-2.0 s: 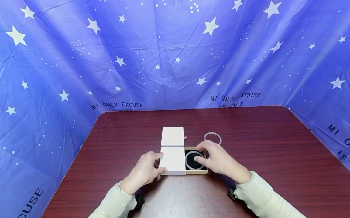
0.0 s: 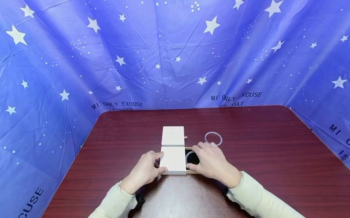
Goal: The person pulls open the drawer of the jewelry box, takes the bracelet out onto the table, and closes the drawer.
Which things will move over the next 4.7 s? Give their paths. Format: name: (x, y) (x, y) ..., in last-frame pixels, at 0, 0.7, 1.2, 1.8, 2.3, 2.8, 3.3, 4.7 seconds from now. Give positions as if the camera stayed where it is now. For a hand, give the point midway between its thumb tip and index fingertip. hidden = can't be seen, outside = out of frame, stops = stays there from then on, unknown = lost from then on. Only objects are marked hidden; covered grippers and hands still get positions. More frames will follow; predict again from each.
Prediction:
pale lavender bangle bracelet: (195, 160) (195, 160) (195, 159) (195, 160) (195, 159) (196, 158) (197, 156) (203, 154)
right hand: (195, 159) (196, 159) (196, 161) (196, 163) (195, 162) (196, 162) (199, 160) (204, 156)

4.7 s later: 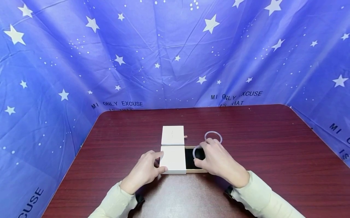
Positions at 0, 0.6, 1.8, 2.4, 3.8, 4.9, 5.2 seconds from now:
pale lavender bangle bracelet: (202, 153) (207, 153) (216, 153) (218, 153) (219, 157) stops
right hand: (204, 155) (208, 155) (217, 157) (220, 157) (220, 160) stops

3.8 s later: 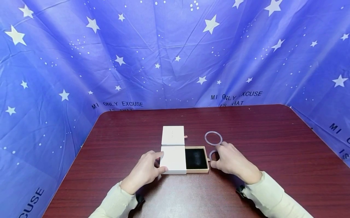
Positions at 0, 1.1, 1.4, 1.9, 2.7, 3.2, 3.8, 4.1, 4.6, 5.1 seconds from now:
right hand: (220, 160) (220, 160) (220, 160) (221, 160) (219, 160) (218, 155) (216, 153) (213, 153) (212, 155) (210, 158)

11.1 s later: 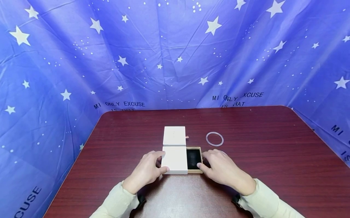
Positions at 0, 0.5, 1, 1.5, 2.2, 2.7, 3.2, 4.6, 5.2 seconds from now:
right hand: (205, 164) (205, 165) (204, 164) (203, 164) (201, 164) (200, 165) (198, 167) (194, 167) (193, 168)

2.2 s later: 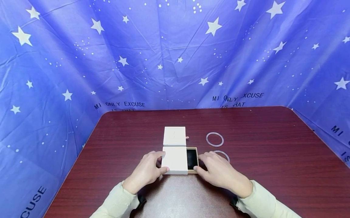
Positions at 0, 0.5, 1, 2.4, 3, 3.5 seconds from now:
right hand: (202, 165) (200, 165) (199, 168) (194, 167) stops

